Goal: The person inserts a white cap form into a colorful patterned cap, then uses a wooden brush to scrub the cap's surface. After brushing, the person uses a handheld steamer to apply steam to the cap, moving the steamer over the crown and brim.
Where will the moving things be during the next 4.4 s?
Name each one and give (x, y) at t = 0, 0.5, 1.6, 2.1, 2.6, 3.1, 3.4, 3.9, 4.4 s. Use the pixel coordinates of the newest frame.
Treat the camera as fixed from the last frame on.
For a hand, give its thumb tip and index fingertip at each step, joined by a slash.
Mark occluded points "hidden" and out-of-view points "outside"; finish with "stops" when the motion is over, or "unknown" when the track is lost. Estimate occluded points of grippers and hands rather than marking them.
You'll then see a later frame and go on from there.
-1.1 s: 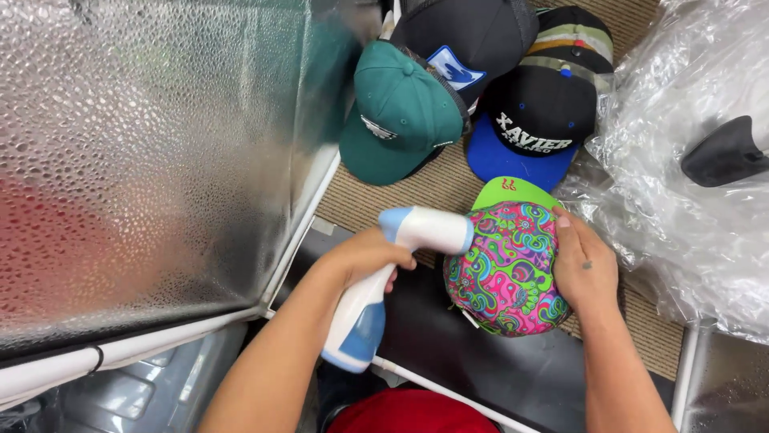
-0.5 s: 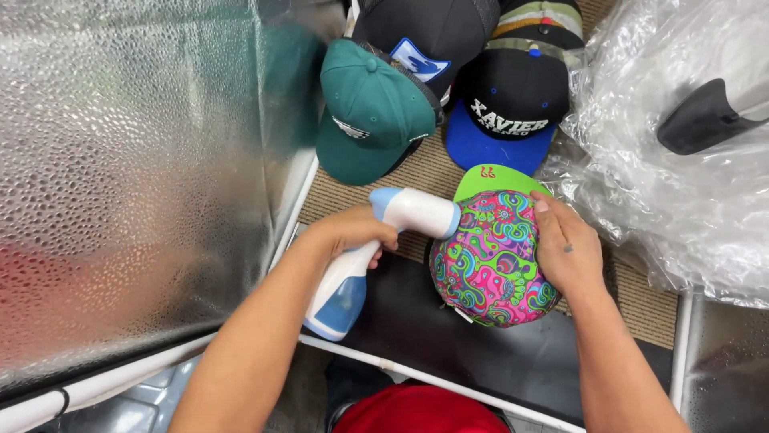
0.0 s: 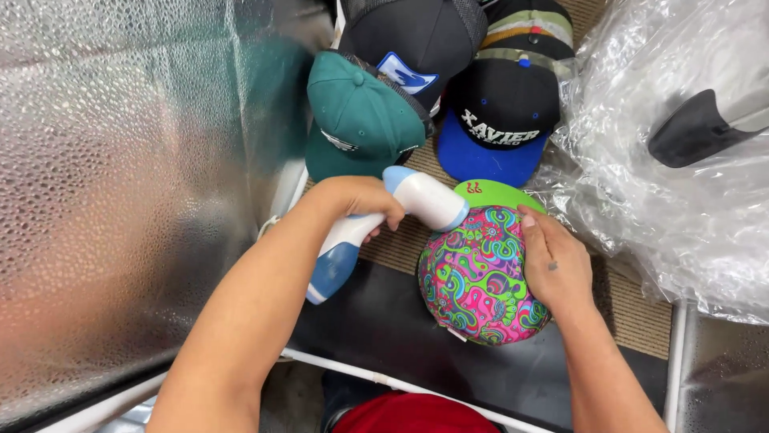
white and blue handheld steamer: (367, 224) (360, 244) (359, 239) (343, 269) (383, 330) (360, 345) (375, 344) (365, 333) (357, 271)
left hand: (394, 232)/(390, 219) (389, 245)/(389, 233) (415, 230)/(398, 202) (390, 260)/(377, 232) (407, 314)/(407, 302) (377, 345)/(367, 330) (394, 341)/(356, 302) (393, 313)/(387, 304) (390, 267)/(385, 252)

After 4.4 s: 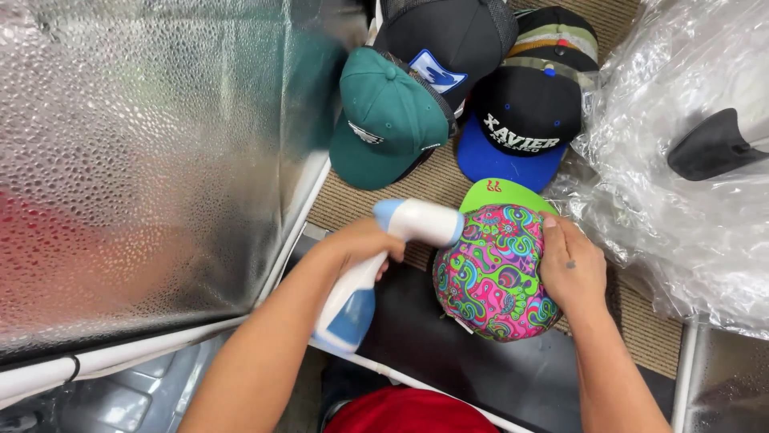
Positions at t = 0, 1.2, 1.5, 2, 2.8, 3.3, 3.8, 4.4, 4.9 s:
white and blue handheld steamer: (370, 262) (377, 221) (445, 201) (406, 272) (352, 306) (403, 306) (389, 292) (390, 289) (401, 266)
left hand: (403, 260)/(398, 247) (425, 224)/(406, 196) (485, 195)/(480, 178) (451, 256)/(454, 252) (368, 302)/(328, 274) (429, 318)/(415, 281) (416, 302)/(398, 264) (418, 287)/(405, 260) (434, 269)/(407, 229)
right hand: (554, 220)/(541, 213) (549, 220)/(532, 215) (550, 224)/(534, 223) (549, 222)/(534, 218) (555, 218)/(541, 212) (550, 228)/(566, 218) (552, 288)/(556, 280) (551, 284)/(563, 262) (562, 253)/(554, 236)

